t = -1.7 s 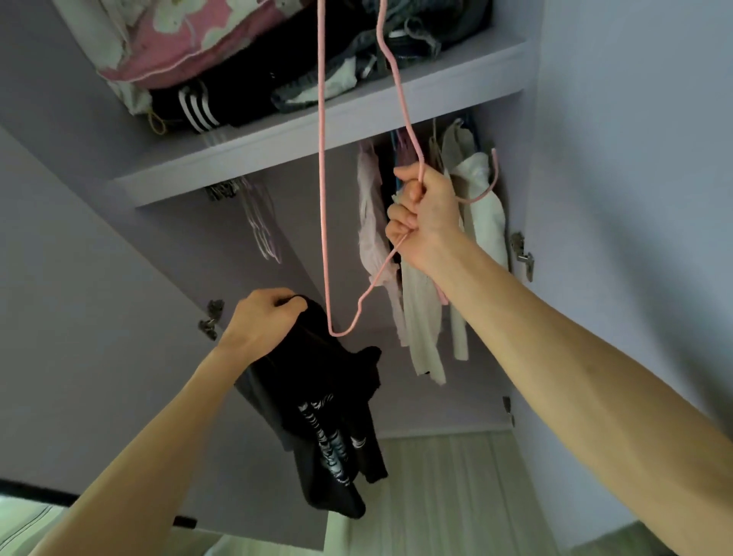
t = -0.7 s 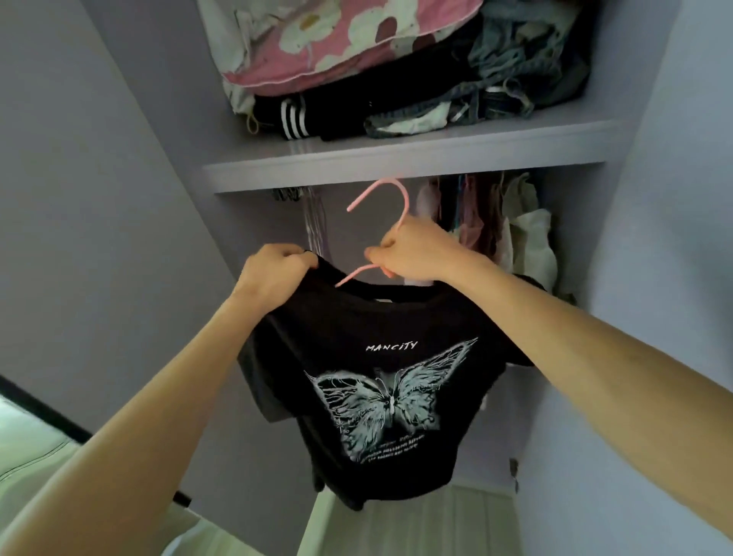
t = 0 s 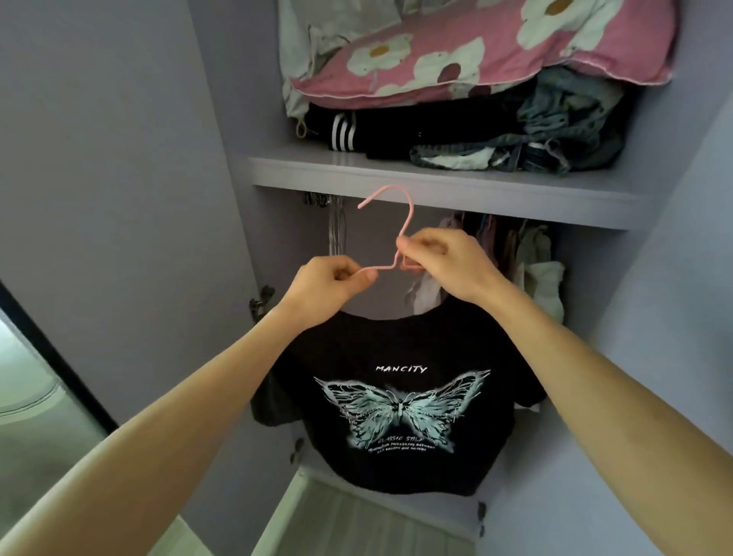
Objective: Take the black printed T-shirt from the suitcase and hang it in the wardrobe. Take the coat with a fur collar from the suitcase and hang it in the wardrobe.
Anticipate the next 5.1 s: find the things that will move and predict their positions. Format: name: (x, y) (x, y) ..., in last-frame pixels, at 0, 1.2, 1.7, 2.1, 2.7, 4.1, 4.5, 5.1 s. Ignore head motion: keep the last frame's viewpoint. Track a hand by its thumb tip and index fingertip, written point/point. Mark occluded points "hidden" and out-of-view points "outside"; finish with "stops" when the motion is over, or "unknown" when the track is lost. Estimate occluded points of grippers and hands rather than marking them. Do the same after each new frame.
black butterfly-print T-shirt: (397, 395) (392, 362) (387, 319) (397, 313) (408, 325) stops
salmon-pink hanger: (396, 269) (370, 261) (394, 236) (412, 223) (398, 217) hidden hidden hidden
left hand: (376, 271)/(365, 287) (283, 286)/(286, 258) (243, 274)/(240, 242) (247, 277)/(239, 240) (334, 301)/(341, 273) outside outside outside
right hand: (399, 238)/(398, 257) (394, 300)/(384, 302) (399, 261)/(399, 257) (414, 254)/(423, 257) (390, 287)/(397, 270) unknown

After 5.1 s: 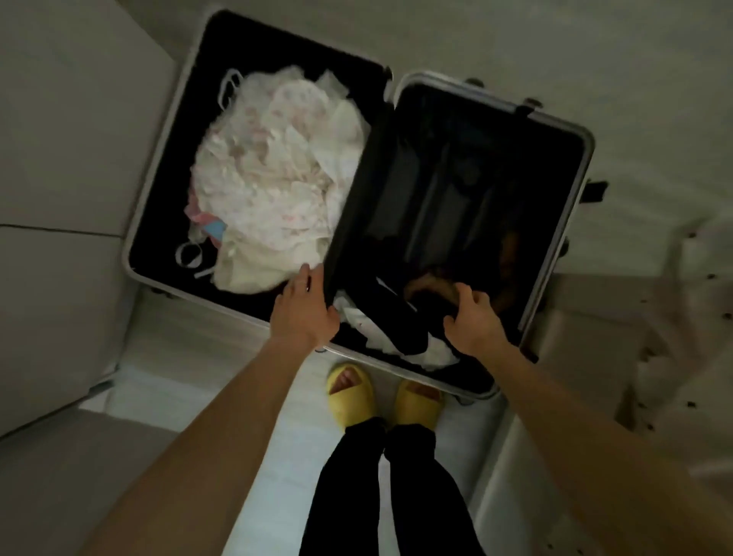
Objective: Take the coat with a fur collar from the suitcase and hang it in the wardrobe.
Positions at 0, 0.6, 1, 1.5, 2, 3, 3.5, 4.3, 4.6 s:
left hand: (333, 304)/(315, 260) (345, 302)/(333, 285) (242, 292)/(261, 195) unknown
right hand: (445, 314)/(457, 283) (489, 280)/(491, 278) unknown

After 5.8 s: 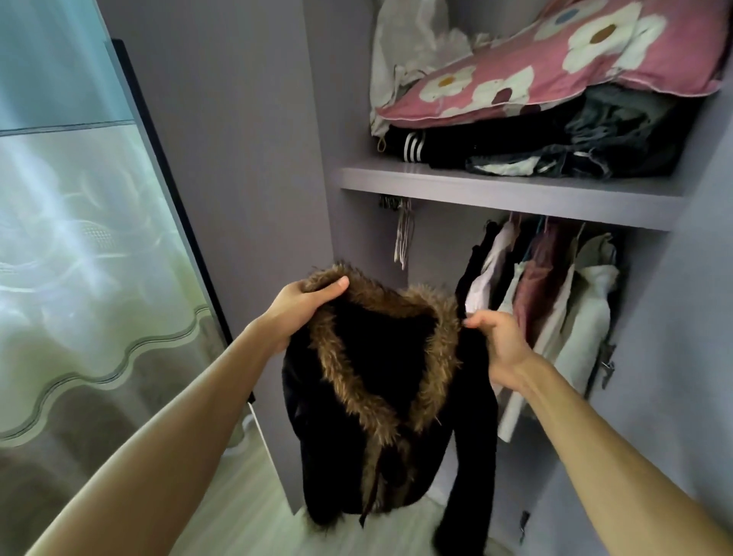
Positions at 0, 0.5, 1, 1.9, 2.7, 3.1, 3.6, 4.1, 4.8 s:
black coat with fur collar: (387, 395) (351, 359) (343, 328) (326, 277) (325, 293) (369, 324) (405, 372) (399, 351) (415, 355)
light pink hanger: hidden hidden hidden (404, 238) (422, 235) (410, 263) (437, 286) (490, 303) (524, 307)
left hand: (352, 283)/(347, 289) (380, 301)/(377, 253) (357, 283)/(358, 281) (322, 229)/(327, 218) (339, 245)/(344, 242) (386, 270)/(388, 280) (421, 299)/(420, 310) (446, 299)/(444, 308) (363, 295)/(377, 293)
right hand: (455, 320)/(440, 325) (382, 294)/(383, 293) (376, 274)/(378, 271) (406, 239)/(419, 239) (422, 240)/(421, 247) (427, 268)/(422, 279) (452, 293)/(448, 302) (448, 288)/(472, 299) (508, 313)/(516, 301)

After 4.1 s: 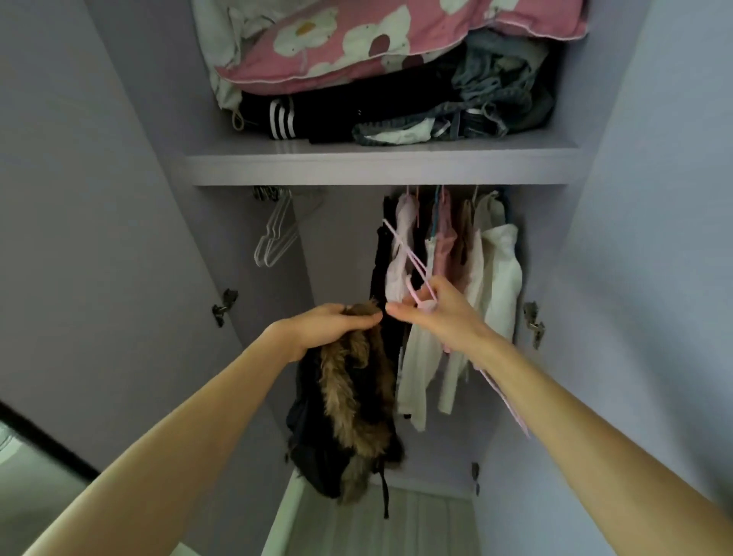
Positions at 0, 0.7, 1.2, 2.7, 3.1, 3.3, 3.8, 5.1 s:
black coat with fur collar: (344, 401) (361, 392) (356, 348) (319, 332) (340, 350) (346, 348) (350, 358) (363, 400)
light pink hanger: (441, 310) (468, 298) (473, 339) (388, 266) (368, 262) (362, 282) (362, 262) (347, 329)
left hand: (387, 318)/(382, 323) (271, 334)/(288, 324) (361, 228)/(362, 241) (288, 182)/(296, 200) (288, 212)/(272, 238) (309, 210)/(298, 231) (285, 254)/(284, 270) (359, 292)/(358, 308)
right hand: (387, 303)/(415, 306) (451, 308)/(455, 291) (455, 304)/(460, 306) (403, 258)/(406, 275) (373, 212)/(377, 244) (327, 220)/(353, 255) (342, 198)/(359, 245) (412, 339)/(406, 347)

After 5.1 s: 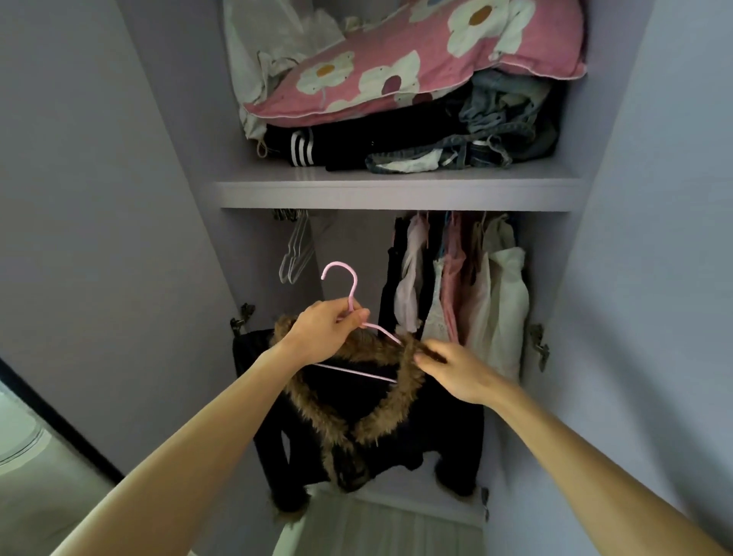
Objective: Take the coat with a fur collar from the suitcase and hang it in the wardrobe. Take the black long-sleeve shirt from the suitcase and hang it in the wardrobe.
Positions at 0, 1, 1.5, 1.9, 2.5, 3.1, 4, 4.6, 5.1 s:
black coat with fur collar: (366, 413) (352, 320) (357, 314) (362, 297) (393, 309) (403, 321) stops
light pink hanger: (353, 344) (340, 248) (352, 252) (365, 222) (400, 235) (371, 223) hidden hidden hidden
left hand: (365, 310)/(363, 325) (292, 221)/(280, 179) (308, 206)/(299, 177) (309, 205)/(298, 177) (312, 205)/(300, 179) (317, 248)/(316, 213) outside outside outside
right hand: (414, 356)/(409, 364) (359, 283)/(353, 280) (369, 273)/(363, 274) (367, 242)/(371, 240) (394, 260)/(406, 256) (378, 272)/(389, 258) outside outside outside

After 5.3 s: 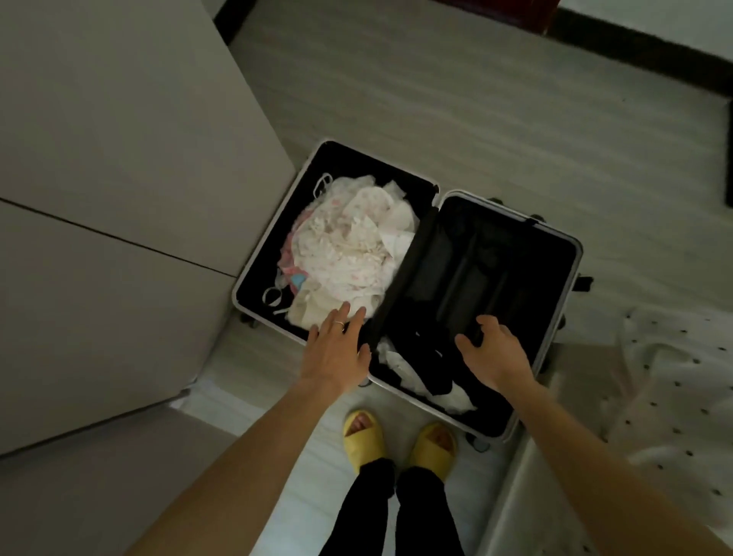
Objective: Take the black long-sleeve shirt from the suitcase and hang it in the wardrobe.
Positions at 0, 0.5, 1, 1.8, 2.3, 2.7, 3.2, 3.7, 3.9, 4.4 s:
black long-sleeve shirt: (420, 350) (420, 350) (454, 317) hidden hidden hidden hidden hidden hidden hidden
left hand: (367, 339)/(360, 301) (387, 336)/(381, 307) (380, 328)/(376, 297) unknown
right hand: (456, 334)/(478, 315) (403, 327)/(410, 313) (479, 270)/(475, 273) unknown

